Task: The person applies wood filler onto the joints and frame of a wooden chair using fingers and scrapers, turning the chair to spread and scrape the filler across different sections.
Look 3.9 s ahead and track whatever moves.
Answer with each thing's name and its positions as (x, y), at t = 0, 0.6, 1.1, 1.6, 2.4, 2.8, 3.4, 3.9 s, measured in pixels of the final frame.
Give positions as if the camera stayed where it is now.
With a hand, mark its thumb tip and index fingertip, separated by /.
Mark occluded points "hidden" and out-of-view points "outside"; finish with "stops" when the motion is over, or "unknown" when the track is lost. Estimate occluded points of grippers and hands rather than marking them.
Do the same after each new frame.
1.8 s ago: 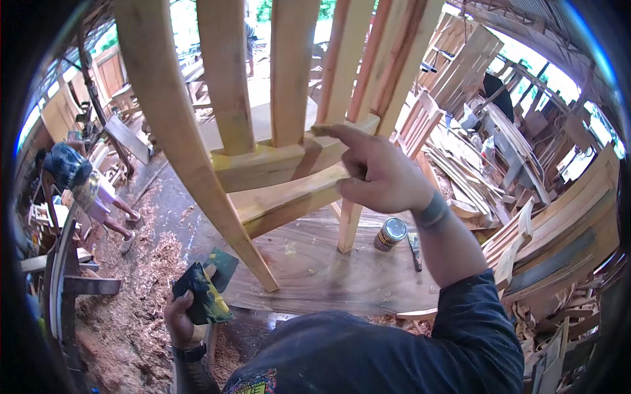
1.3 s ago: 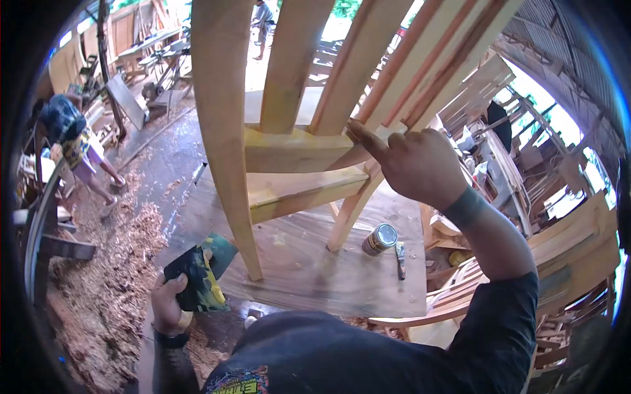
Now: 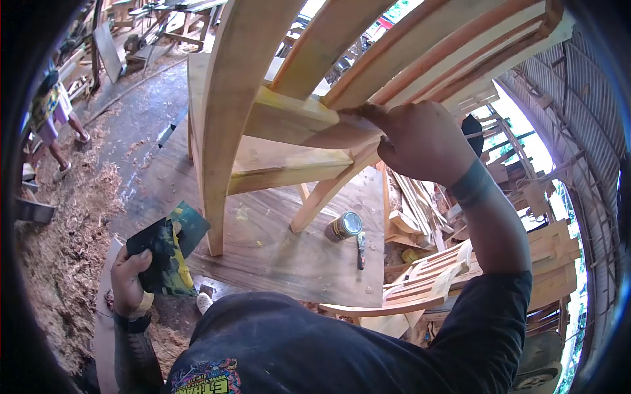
dark scraper smeared with yellow filler: (161, 257) (159, 261) (161, 258) (162, 265) (189, 281) (216, 276) (277, 252) (289, 246)
blue-green metal scraper: (190, 226) (186, 228) (190, 225) (189, 230) (219, 238) (252, 239) (314, 236) (324, 239)
left hand: (146, 251)/(156, 230) (142, 258)/(152, 234) (142, 255)/(152, 228) (144, 264)/(154, 237) (174, 277)/(187, 250) (204, 274)/(220, 248) (271, 238)/(279, 232) (289, 236)/(300, 225)
right hand: (394, 143)/(370, 109) (406, 160)/(369, 116) (403, 143)/(367, 107) (420, 141)/(386, 105) (406, 171)/(375, 124) (393, 163)/(372, 113) (344, 269)/(313, 253) (372, 259)/(358, 250)

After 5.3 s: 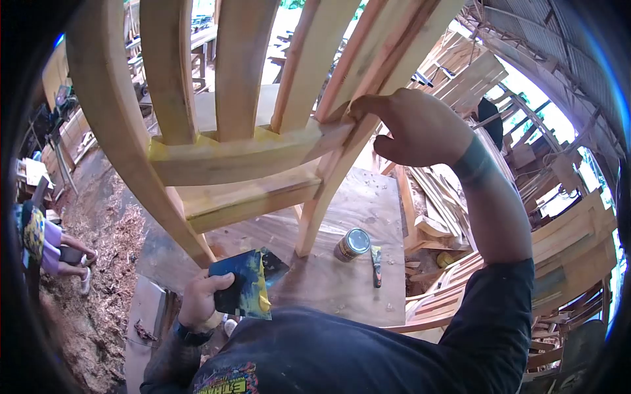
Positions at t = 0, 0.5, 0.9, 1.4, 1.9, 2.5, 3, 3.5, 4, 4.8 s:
dark scraper smeared with yellow filler: (241, 284) (242, 282) (237, 281) (237, 276) (228, 283) (232, 290) stops
blue-green metal scraper: (274, 267) (276, 265) (272, 262) (271, 257) (262, 264) (268, 278) (262, 278) (266, 280) stops
left hand: (229, 274)/(241, 267) (229, 271)/(242, 266) (225, 270)/(237, 265) (225, 267)/(238, 263) (216, 276)/(233, 264) (222, 283)/(238, 273) (215, 284)/(232, 275) (221, 286)/(237, 277) (226, 286)/(242, 278) (219, 286)/(234, 273)
right hand: (388, 133)/(359, 102) (384, 152)/(360, 115) (393, 148)/(365, 103) (373, 155)/(352, 113) (374, 174)/(364, 125) (372, 141)/(353, 110) (367, 177)/(361, 116) (344, 191)/(361, 137) (350, 170)/(358, 111) (375, 166)/(356, 115)

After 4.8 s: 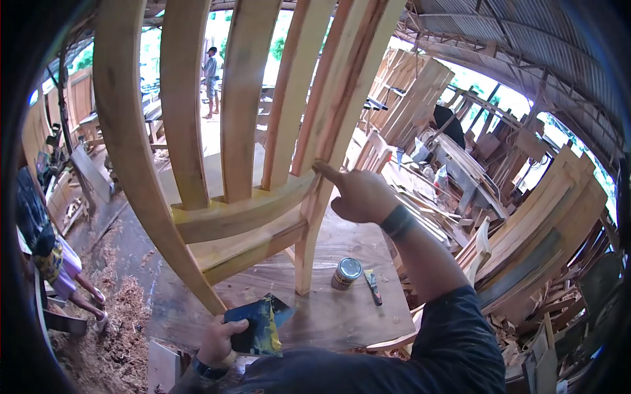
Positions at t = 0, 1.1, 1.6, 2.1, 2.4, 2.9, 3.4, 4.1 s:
dark scraper smeared with yellow filler: (253, 327) (288, 293) (297, 296) (298, 293) (293, 291) (310, 290) (334, 309) (298, 284)
blue-green metal scraper: (281, 311) hidden (313, 278) (315, 273) (314, 279) (313, 277) (312, 276) (331, 270)
left hand: (243, 322)/(253, 311) (277, 287)/(285, 281) (285, 289)/(291, 281) (287, 286)/(292, 277) (286, 287)/(292, 281) (302, 283)/(306, 275) (333, 307)/(325, 288) (299, 304)/(300, 279)
right hand: (345, 200)/(322, 165) (332, 307)/(296, 273) (336, 322)/(308, 287) (330, 300)/(310, 271) (340, 296)/(319, 281) (364, 291)/(318, 279) (321, 275)/(310, 279) (341, 265)/(320, 265)

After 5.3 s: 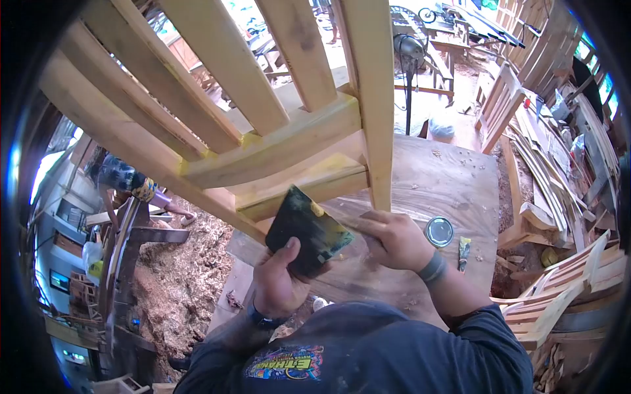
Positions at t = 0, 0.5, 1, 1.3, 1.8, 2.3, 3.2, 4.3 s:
dark scraper smeared with yellow filler: (306, 230) (323, 233) (324, 245) (309, 242) (299, 244) (297, 247) (288, 255) (297, 260)
blue-green metal scraper: (345, 219) (355, 255) (332, 284) (316, 282) (311, 286) (305, 289) (300, 298) (304, 300)
left hand: (292, 239)/(306, 221) (310, 236)/(319, 225) (304, 239)/(326, 234) (290, 237)/(315, 240) (282, 242)/(306, 250) (277, 245)/(300, 248) (272, 253)/(296, 249) (279, 255)/(304, 248)
right hand: (374, 235)/(353, 215) (380, 196)/(347, 190) (389, 210)/(343, 220) (393, 236)/(351, 222) (343, 162)/(351, 93) (367, 145)/(363, 106) (359, 115)/(357, 114) (344, 169)/(345, 96)

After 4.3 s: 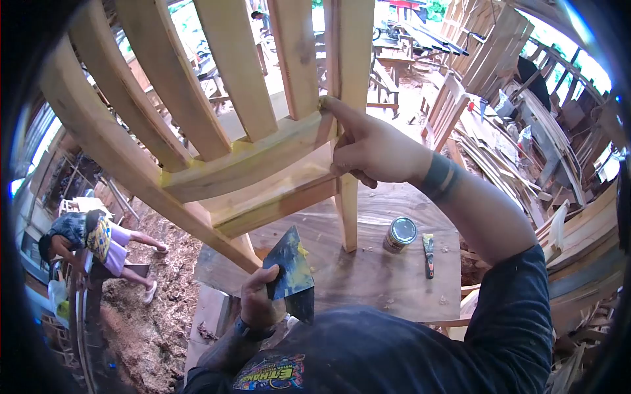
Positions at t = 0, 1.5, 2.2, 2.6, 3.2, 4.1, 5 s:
dark scraper smeared with yellow filler: (288, 266) (275, 257) (285, 249) (287, 251) (280, 257) (282, 261) (290, 254)
blue-green metal scraper: (302, 304) (265, 289) (289, 284) (289, 285) (277, 291) (281, 293) (295, 286)
left hand: (271, 263)/(292, 254) (265, 251)/(278, 254) (272, 246)/(289, 242) (274, 250)/(293, 245) (270, 253)/(286, 254) (271, 257)/(287, 256) (281, 251)/(298, 248)
right hand: (339, 166)/(328, 106) (332, 130)/(297, 115) (347, 143)/(297, 120) (323, 159)/(291, 116) (299, 196)/(290, 128) (294, 163)/(264, 136) (330, 209)/(320, 156)

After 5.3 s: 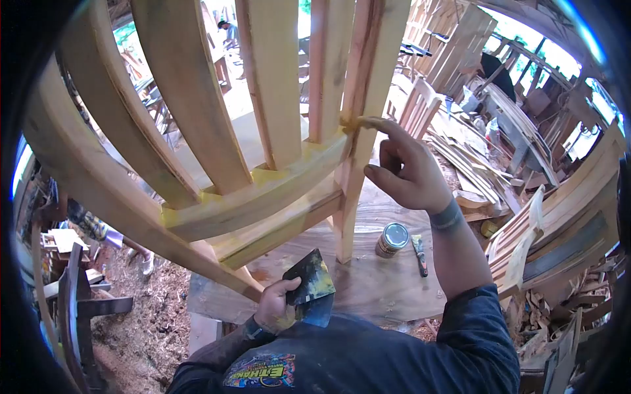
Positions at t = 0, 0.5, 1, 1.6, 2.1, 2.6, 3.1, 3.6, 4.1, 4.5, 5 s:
dark scraper smeared with yellow filler: (309, 279) (306, 278) (313, 260) (339, 261) (354, 241) (337, 269) (313, 280) (313, 309) (291, 301) outside hidden
blue-green metal scraper: (317, 310) (311, 310) (325, 301) (346, 299) (376, 266) (369, 263) (354, 305) (356, 301) (361, 278) hidden hidden
left hand: (296, 278)/(312, 274) (295, 277)/(311, 273) (300, 261)/(315, 248) (327, 259)/(339, 248) (345, 249)/(352, 237) (336, 281)/(337, 266) (305, 290)/(316, 276) (291, 311)/(313, 299) (285, 312)/(295, 281) outside unknown
right hand: (376, 172)/(367, 118) (374, 203)/(366, 133) (400, 279)/(342, 228) (399, 294)/(371, 266) (365, 283)/(360, 255) (384, 267)/(363, 253) (358, 308)/(339, 287) (356, 306)/(354, 289) (370, 296)/(354, 276) unknown

